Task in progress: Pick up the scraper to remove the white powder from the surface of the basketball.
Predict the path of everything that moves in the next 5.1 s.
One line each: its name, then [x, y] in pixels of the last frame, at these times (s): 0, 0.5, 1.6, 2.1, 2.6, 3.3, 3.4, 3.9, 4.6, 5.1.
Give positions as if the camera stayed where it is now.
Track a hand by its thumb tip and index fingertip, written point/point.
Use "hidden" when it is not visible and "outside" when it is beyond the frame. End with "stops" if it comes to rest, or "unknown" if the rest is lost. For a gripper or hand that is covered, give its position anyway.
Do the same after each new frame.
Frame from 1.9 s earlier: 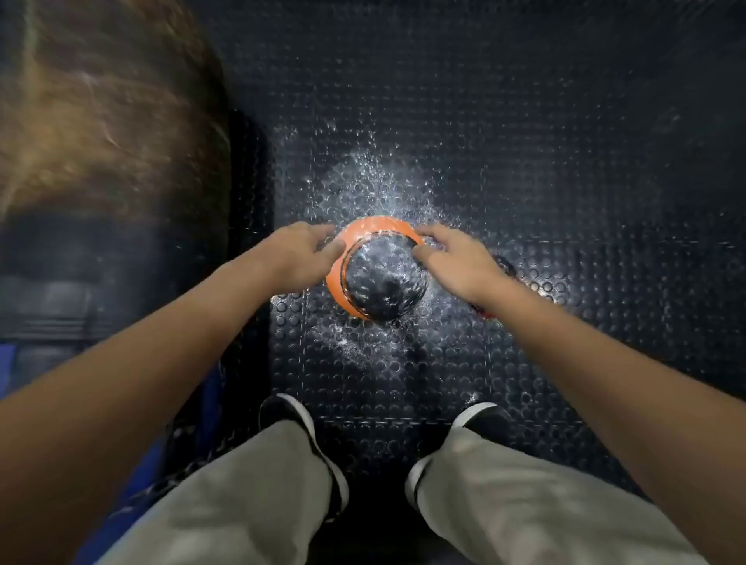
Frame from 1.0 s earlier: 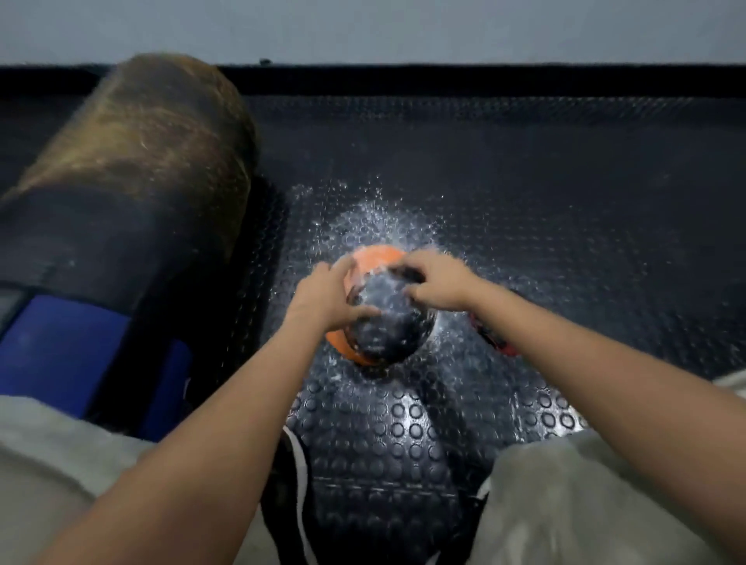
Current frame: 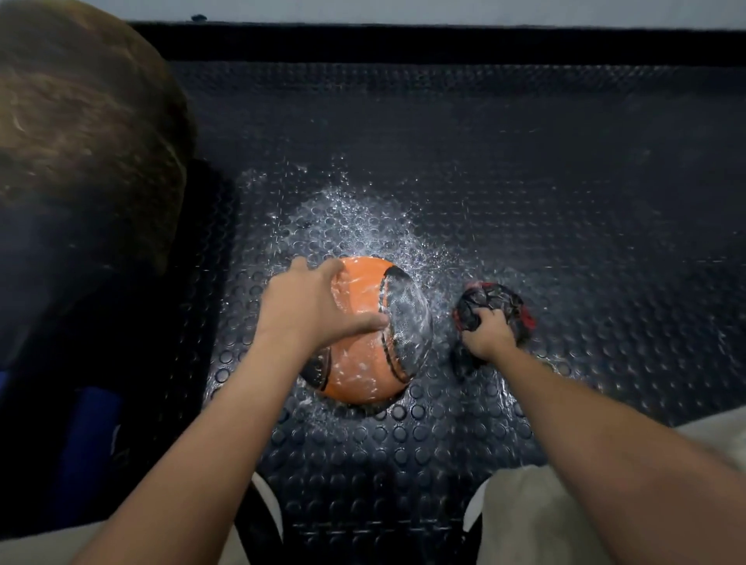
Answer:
orange and black ball: [364, 331] [374, 331] [348, 361] [342, 359] [351, 364] [351, 364] [355, 366] [358, 365] [352, 362] [347, 368]
black and red cloth-like scraper: [492, 315] [464, 347] [392, 300] [365, 295] [392, 296] [398, 296] [405, 298] [400, 294] [406, 296] [397, 298]
left hand: [394, 322]/[342, 263] [420, 321]/[361, 268] [370, 385]/[304, 313] [350, 403]/[294, 313] [345, 421]/[303, 311] [333, 406]/[307, 304] [338, 405]/[311, 301] [345, 401]/[325, 297] [382, 361]/[316, 291] [369, 383]/[318, 294]
right hand: [465, 335]/[477, 312] [461, 330]/[466, 325] [401, 310]/[386, 291] [375, 307]/[352, 294] [400, 306]/[387, 297] [396, 300]/[405, 313] [399, 298]/[408, 311] [389, 296]/[397, 298] [402, 298]/[409, 308] [393, 300]/[399, 311]

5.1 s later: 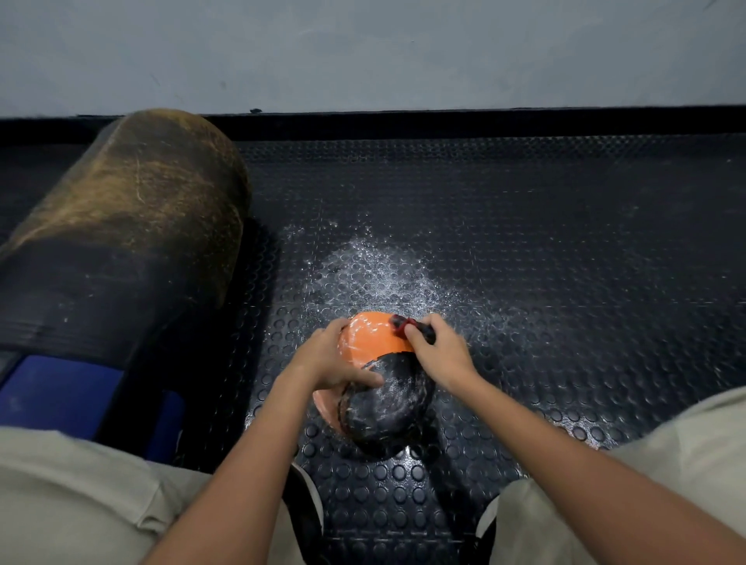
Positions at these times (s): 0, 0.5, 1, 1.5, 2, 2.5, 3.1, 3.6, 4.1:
black and red cloth-like scraper: [413, 327] [410, 328] [432, 338] [422, 332] [410, 327] [428, 337] [413, 325] [411, 333] [435, 347]
left hand: [390, 386]/[349, 321] [378, 378]/[353, 315] [382, 382]/[357, 314] [375, 384]/[357, 317] [372, 387]/[357, 315] [365, 391]/[364, 316] [361, 394]/[369, 321] [357, 393]/[371, 322] [358, 385]/[374, 317]
right hand: [409, 325]/[414, 334] [406, 327]/[411, 333] [424, 336]/[426, 345] [417, 328]/[421, 338] [406, 326]/[412, 336] [420, 337]/[423, 347] [405, 322]/[411, 334] [406, 331]/[411, 339] [426, 339]/[431, 352]

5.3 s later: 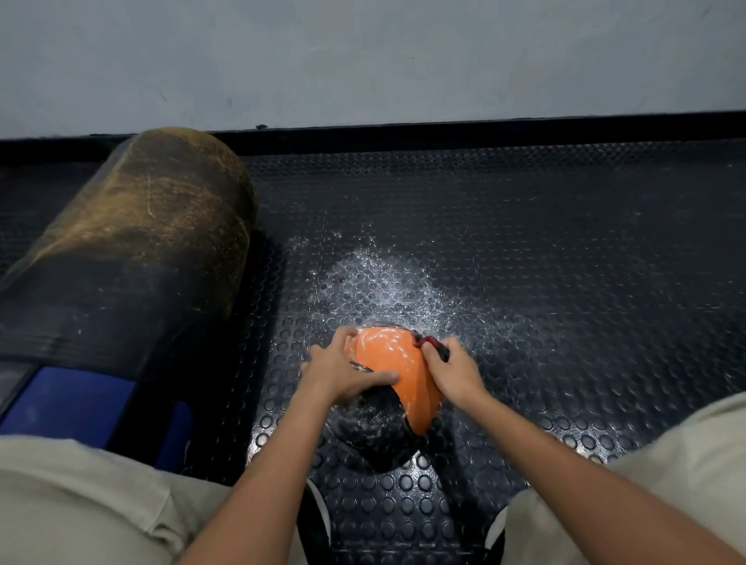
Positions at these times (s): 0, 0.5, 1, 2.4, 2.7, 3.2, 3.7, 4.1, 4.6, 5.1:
black and red cloth-like scraper: [432, 345] [439, 353] [442, 359] [418, 339] [439, 353] [425, 342] [421, 340] [425, 344] [442, 354] [439, 356]
left hand: [406, 382]/[362, 334] [394, 392]/[344, 341] [389, 406]/[358, 331] [377, 399]/[341, 345] [378, 398]/[341, 337] [375, 398]/[342, 332] [375, 400]/[346, 330] [381, 395]/[352, 329] [388, 378]/[363, 328] [404, 383]/[355, 337]

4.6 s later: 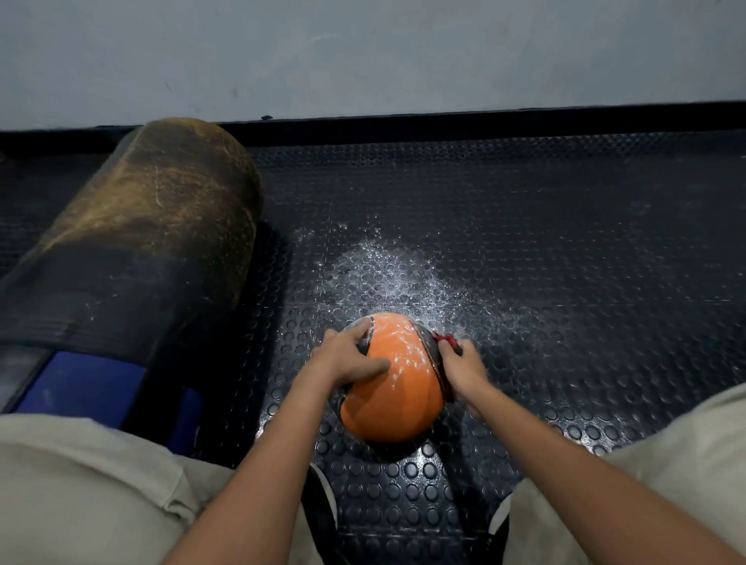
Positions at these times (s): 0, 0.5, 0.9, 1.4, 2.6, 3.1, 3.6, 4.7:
black and red cloth-like scraper: [448, 344] [445, 345] [445, 345] [441, 339] [430, 333] [441, 342] [440, 342] [430, 333]
left hand: [394, 366]/[370, 317] [411, 371]/[361, 326] [405, 370]/[357, 318] [400, 380]/[354, 339] [394, 386]/[350, 323] [391, 388]/[350, 323] [382, 395]/[351, 324] [369, 371]/[370, 318]
right hand: [442, 340]/[442, 349] [442, 339]/[443, 350] [441, 338]/[442, 351] [436, 334]/[438, 347] [427, 329]/[431, 341] [436, 338]/[438, 350] [435, 337]/[436, 349] [427, 332]/[430, 339]

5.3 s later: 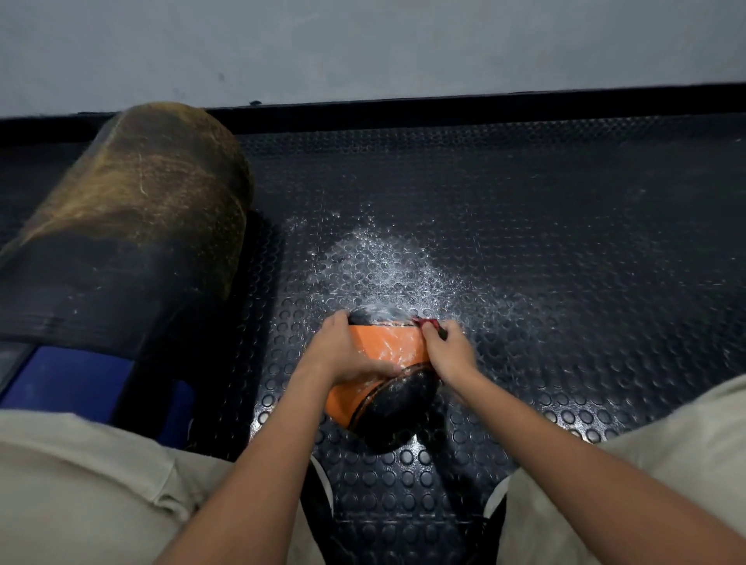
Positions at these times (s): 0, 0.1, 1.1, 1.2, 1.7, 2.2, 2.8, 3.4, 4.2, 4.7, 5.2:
black and red cloth-like scraper: [430, 325] [416, 312] [432, 326] [434, 328] [421, 317] [407, 308] [428, 323] [416, 310] [430, 319] [418, 309] [413, 308]
left hand: [407, 373]/[351, 316] [406, 369]/[351, 310] [390, 369]/[346, 306] [388, 373]/[346, 307] [378, 384]/[352, 307] [380, 384]/[352, 316] [377, 374]/[353, 307] [370, 362]/[345, 308] [402, 378]/[351, 303] [385, 380]/[356, 300] [385, 386]/[366, 302]
right hand: [427, 322]/[429, 332] [418, 311]/[420, 321] [428, 324]/[431, 335] [429, 326]/[433, 338] [416, 316]/[420, 325] [405, 307]/[408, 315] [423, 323]/[427, 334] [415, 308]/[417, 317] [427, 315]/[430, 327] [415, 307]/[417, 317] [410, 307]/[414, 317]

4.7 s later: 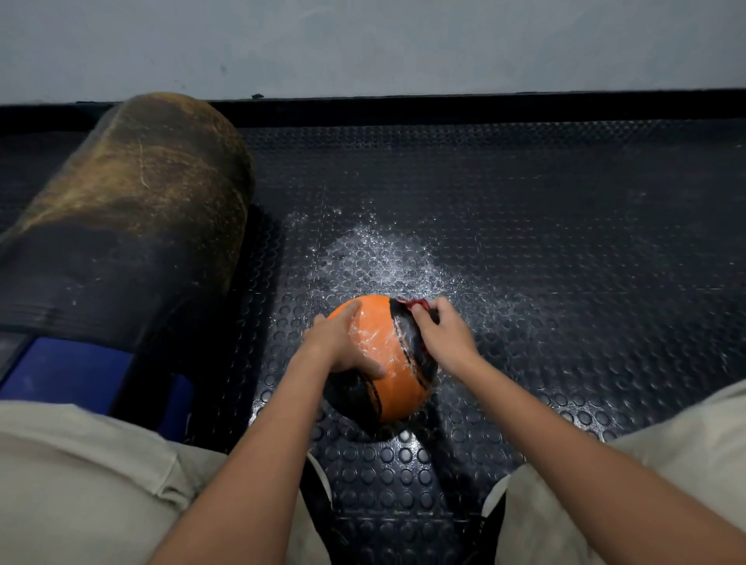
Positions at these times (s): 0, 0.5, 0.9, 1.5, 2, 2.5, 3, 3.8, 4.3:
black and red cloth-like scraper: [421, 308] [416, 307] [416, 308] [429, 320] [435, 323] [436, 324] [433, 322] [440, 324] [435, 319]
left hand: [387, 378]/[358, 297] [387, 384]/[369, 299] [405, 367]/[346, 312] [397, 381]/[352, 304] [395, 383]/[358, 302] [388, 386]/[363, 303] [384, 390]/[366, 302] [380, 380]/[366, 301] [365, 380]/[372, 303]
right hand: [418, 305]/[420, 316] [413, 305]/[417, 316] [415, 306]/[417, 314] [423, 318]/[425, 328] [430, 321]/[426, 320] [431, 319]/[428, 324] [429, 316]/[425, 321] [434, 320]/[427, 330] [429, 312]/[424, 316]

